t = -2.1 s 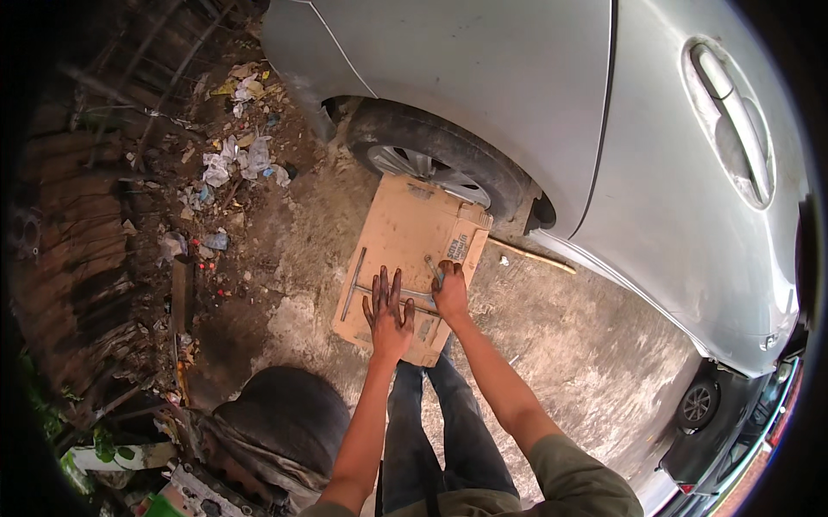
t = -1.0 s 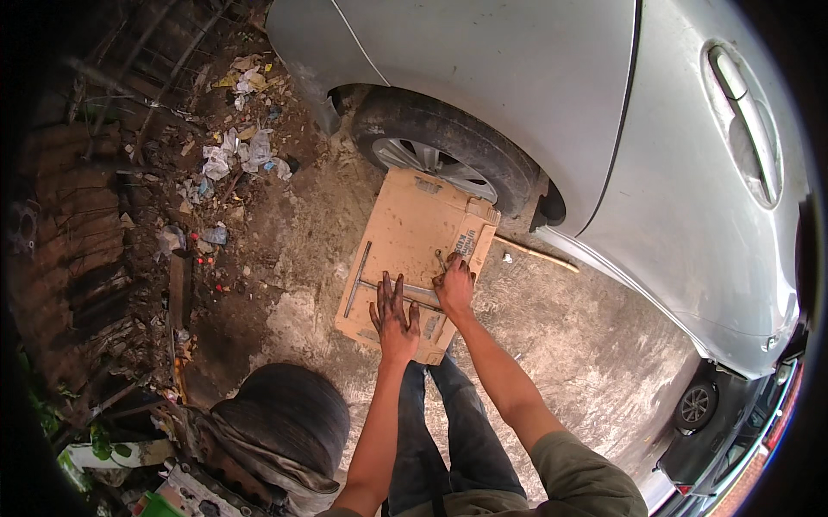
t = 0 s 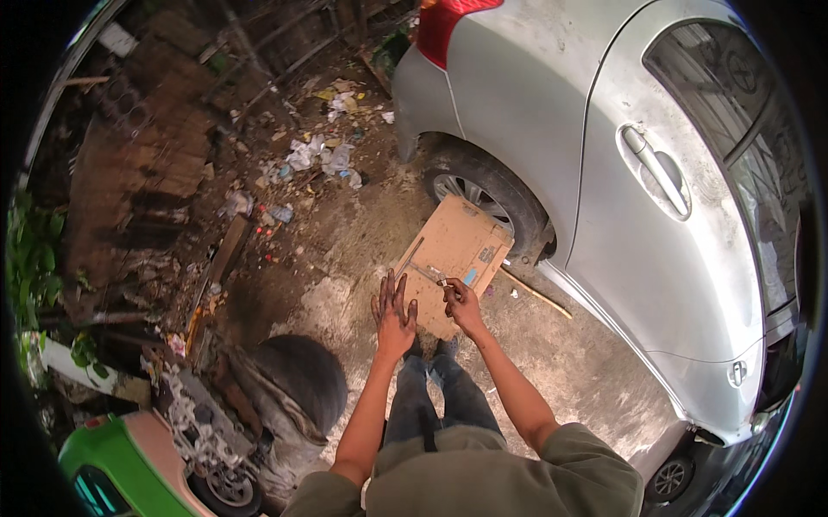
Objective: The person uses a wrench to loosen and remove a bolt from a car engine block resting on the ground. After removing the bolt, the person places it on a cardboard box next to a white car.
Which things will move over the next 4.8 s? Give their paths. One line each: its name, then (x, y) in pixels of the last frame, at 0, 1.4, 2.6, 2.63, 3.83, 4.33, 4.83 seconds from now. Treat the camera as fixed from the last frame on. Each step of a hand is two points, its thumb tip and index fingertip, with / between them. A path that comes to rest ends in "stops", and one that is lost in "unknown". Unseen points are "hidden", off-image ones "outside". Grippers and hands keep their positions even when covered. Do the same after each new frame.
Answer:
small metal wrench: (446, 284) (290, 441) (258, 436) stops
left hand: (414, 303)/(403, 278) (271, 478)/(252, 465) (232, 460)/(219, 443) (234, 460)/(220, 443) (241, 455)/(224, 440) (235, 446)/(223, 435) (237, 445)/(226, 435)
right hand: (445, 288)/(440, 285) (296, 447)/(286, 437) (263, 442)/(253, 430) stops

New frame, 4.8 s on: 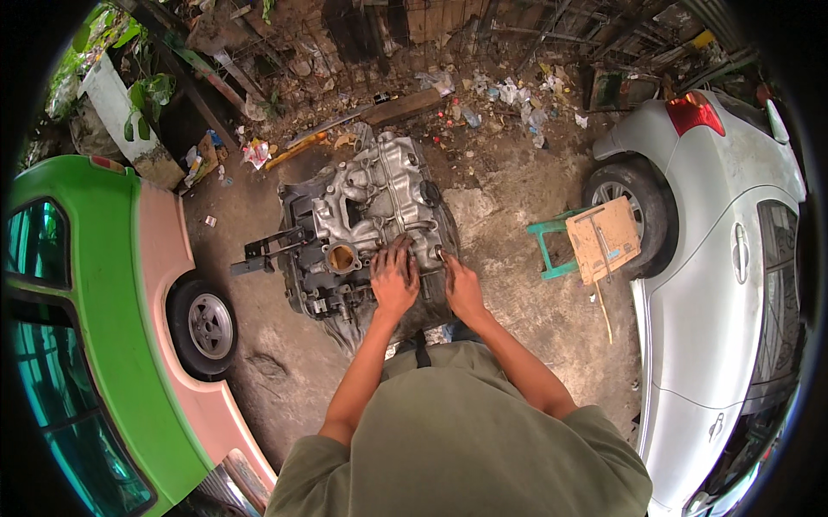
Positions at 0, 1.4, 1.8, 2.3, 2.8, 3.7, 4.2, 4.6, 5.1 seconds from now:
small metal wrench: (444, 258) (451, 256) (451, 256) (457, 257) (457, 254) (448, 251) (445, 256) (447, 252) (442, 234)
right hand: (448, 273)/(443, 251) (454, 262)/(447, 246) (450, 263)/(444, 245) (461, 268)/(457, 252) (461, 256)/(456, 254) (447, 256)/(446, 248) (444, 264)/(439, 252) (450, 249)/(448, 246) (437, 223)/(443, 230)

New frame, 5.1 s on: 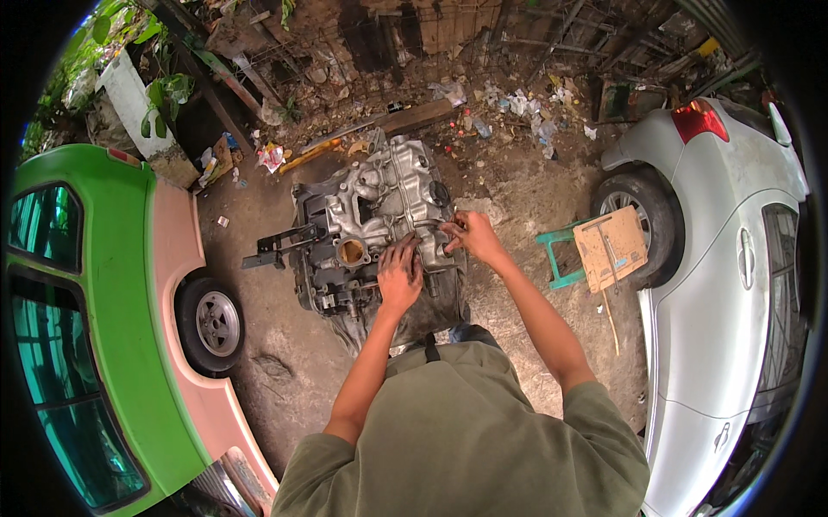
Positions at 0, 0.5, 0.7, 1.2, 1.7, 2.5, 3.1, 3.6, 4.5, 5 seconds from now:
small metal wrench: (450, 234) (442, 231) (441, 234) (439, 236) (441, 245) hidden hidden hidden (444, 261) (442, 238)
left hand: (414, 258)/(417, 239) (414, 259)/(416, 240) (413, 259)/(416, 241) (414, 259)/(417, 239) (415, 262)/(418, 239) (411, 247)/(412, 229) (425, 195)/(441, 203) (431, 200)/(429, 220) (431, 221)/(432, 241) (430, 225)/(447, 233)
right hand: (446, 224)/(451, 231) (440, 227)/(449, 233) (439, 227)/(447, 234) (438, 232)/(441, 224) (437, 255)/(448, 228) (454, 271)/(446, 239) (454, 279)/(445, 248) (452, 280)/(445, 249) (452, 263)/(446, 247) (455, 235)/(446, 229)

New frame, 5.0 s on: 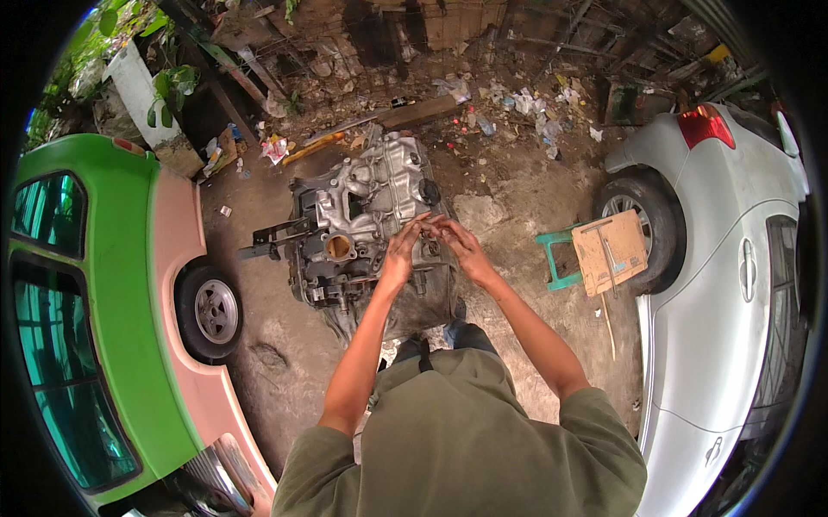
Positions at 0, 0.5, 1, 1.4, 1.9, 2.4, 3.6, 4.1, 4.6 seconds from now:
small metal wrench: (431, 235) (427, 245) (436, 263) (442, 264) (450, 269) (452, 261) (447, 256) (436, 234) (480, 253)
left hand: (416, 223)/(435, 230) (374, 227)/(394, 222) (385, 230)/(398, 227) (392, 233)/(400, 229) (397, 237)/(402, 233) (400, 244)/(404, 237) (392, 248)/(400, 241) stops
right hand: (444, 233)/(435, 227) (424, 227)/(429, 245) (433, 281)/(433, 282) (437, 278)/(436, 266) (448, 283)/(451, 257) (459, 266)/(453, 257) (444, 255)/(452, 255) (439, 229)/(427, 220) (467, 243)/(468, 242)

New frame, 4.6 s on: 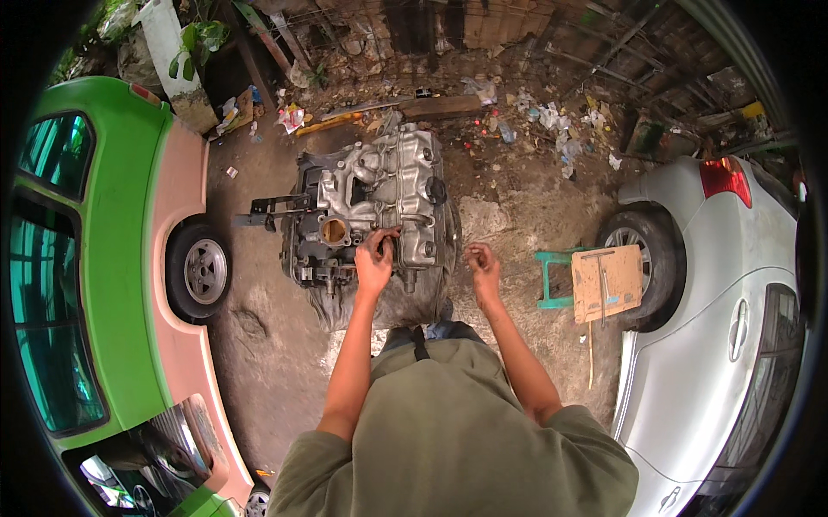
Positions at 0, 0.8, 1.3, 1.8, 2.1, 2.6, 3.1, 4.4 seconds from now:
small metal wrench: (476, 261) (447, 264) (444, 266) (446, 261) (448, 246) (476, 241) (449, 270) (446, 257)
right hand: (465, 249)/(466, 248) (446, 263)/(446, 261) (445, 263)/(445, 261) (444, 264)/(445, 260) (453, 248)/(448, 243) (467, 242)/(464, 236) (449, 267)/(449, 262) (443, 258)/(445, 255)

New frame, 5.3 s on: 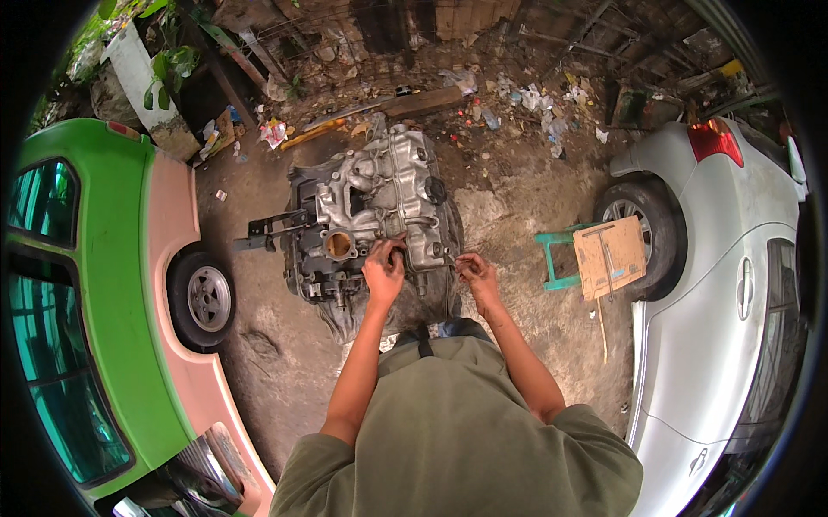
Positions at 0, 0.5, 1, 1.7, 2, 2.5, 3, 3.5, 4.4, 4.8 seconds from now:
small metal wrench: (457, 262) (453, 259) (452, 254) (472, 253) (453, 267) (450, 265) (449, 271) (455, 255) (453, 270) (451, 273)
right hand: (458, 264)/(456, 260) (452, 261)/(450, 260) (450, 258)/(451, 254) (468, 246)/(468, 242) (456, 266)/(454, 258) (451, 264)/(450, 259) (445, 267)/(445, 266) (459, 256)/(449, 247) (451, 267)/(450, 259) (445, 264)/(445, 259)

